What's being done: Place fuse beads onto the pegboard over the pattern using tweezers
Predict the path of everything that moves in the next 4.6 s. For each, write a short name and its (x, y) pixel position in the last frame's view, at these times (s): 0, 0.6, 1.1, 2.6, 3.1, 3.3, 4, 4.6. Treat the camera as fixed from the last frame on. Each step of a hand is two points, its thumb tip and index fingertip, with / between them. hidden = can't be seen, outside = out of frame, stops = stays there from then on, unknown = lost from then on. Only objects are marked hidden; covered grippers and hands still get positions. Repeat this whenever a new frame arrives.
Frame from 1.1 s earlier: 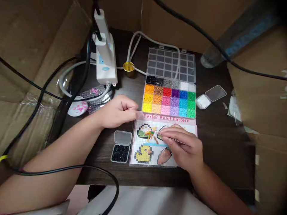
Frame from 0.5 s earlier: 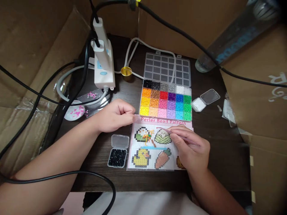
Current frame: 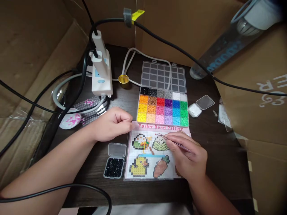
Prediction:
pink tweezers: (177, 143) (211, 122) (159, 119) (158, 118) (157, 118) (158, 117) (205, 118) (187, 131)
light orange fuse bead: hidden hidden hidden hidden hidden (145, 111) (170, 110) (163, 130)
right hand: (169, 142)/(166, 140) (190, 117)/(194, 110) (152, 115)/(147, 115) (152, 115)/(148, 114) (151, 115)/(148, 114) (151, 116)/(148, 115) (192, 114)/(193, 110) (179, 130)/(179, 127)

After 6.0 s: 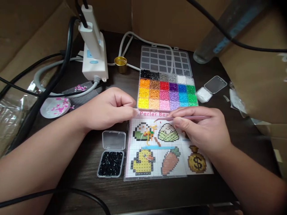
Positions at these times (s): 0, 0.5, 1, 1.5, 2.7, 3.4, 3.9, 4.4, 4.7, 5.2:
pink tweezers: (184, 118) (201, 106) (202, 106) (206, 104) (198, 109) (202, 109) (204, 107) (188, 123) (183, 126) (189, 118)
light orange fuse bead: (154, 122) (171, 107) hidden hidden hidden hidden hidden (159, 128) (155, 129) hidden
left hand: (139, 116)/(114, 115) (140, 115)/(114, 113) (137, 112)/(111, 118) (134, 108)/(110, 116) (134, 109)/(110, 117) (135, 109)/(111, 116) (137, 110)/(111, 117) (136, 113)/(113, 117) (139, 113)/(115, 117) (140, 113)/(115, 116)
right hand: (171, 119)/(171, 118) (191, 104)/(189, 103) (191, 105)/(189, 103) (194, 104)/(193, 103) (183, 109)/(183, 110) (188, 110)/(186, 110) (188, 109)/(187, 109) (175, 125)/(175, 126) (167, 129)/(166, 130) (176, 119)/(176, 120)

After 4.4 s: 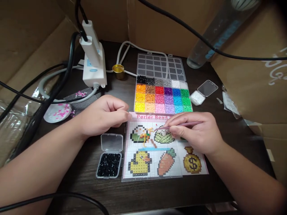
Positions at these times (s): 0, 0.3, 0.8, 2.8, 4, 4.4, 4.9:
pink tweezers: (180, 125) (176, 128) (182, 120) (202, 103) (203, 101) (200, 102) (198, 104)
left hand: (133, 116)/(112, 121) (136, 117)/(113, 121) (136, 117)/(113, 120) (167, 164)/(167, 169) (208, 175)/(191, 142) (206, 176)/(192, 142) (205, 176)/(192, 143)
right hand: (169, 127)/(169, 129) (162, 131)/(161, 132) (170, 122)/(170, 122) (192, 102)/(188, 102) (192, 99)/(190, 100) (190, 101)/(187, 101) (188, 103)/(186, 102)

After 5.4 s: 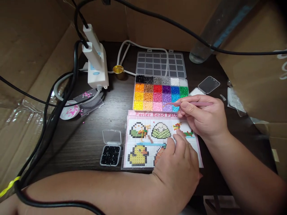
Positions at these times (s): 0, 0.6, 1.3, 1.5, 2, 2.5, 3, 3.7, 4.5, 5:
pink tweezers: (190, 104) (187, 107) (177, 116) (179, 114) (180, 113) (182, 111) (183, 111) stops
left hand: (199, 171)/(188, 141) (199, 170)/(188, 140) (200, 170)/(187, 141) (200, 170)/(187, 141) (200, 169)/(187, 141) (200, 170)/(188, 141) (199, 169)/(187, 141) (196, 163)/(188, 140) (199, 168)/(188, 141) (198, 168)/(187, 140)
right hand: (180, 103)/(179, 102) (176, 107)/(175, 106) (166, 119)/(166, 117) (167, 117)/(168, 115) (169, 116)/(169, 114) (169, 114)/(170, 113) (171, 113)/(171, 112) stops

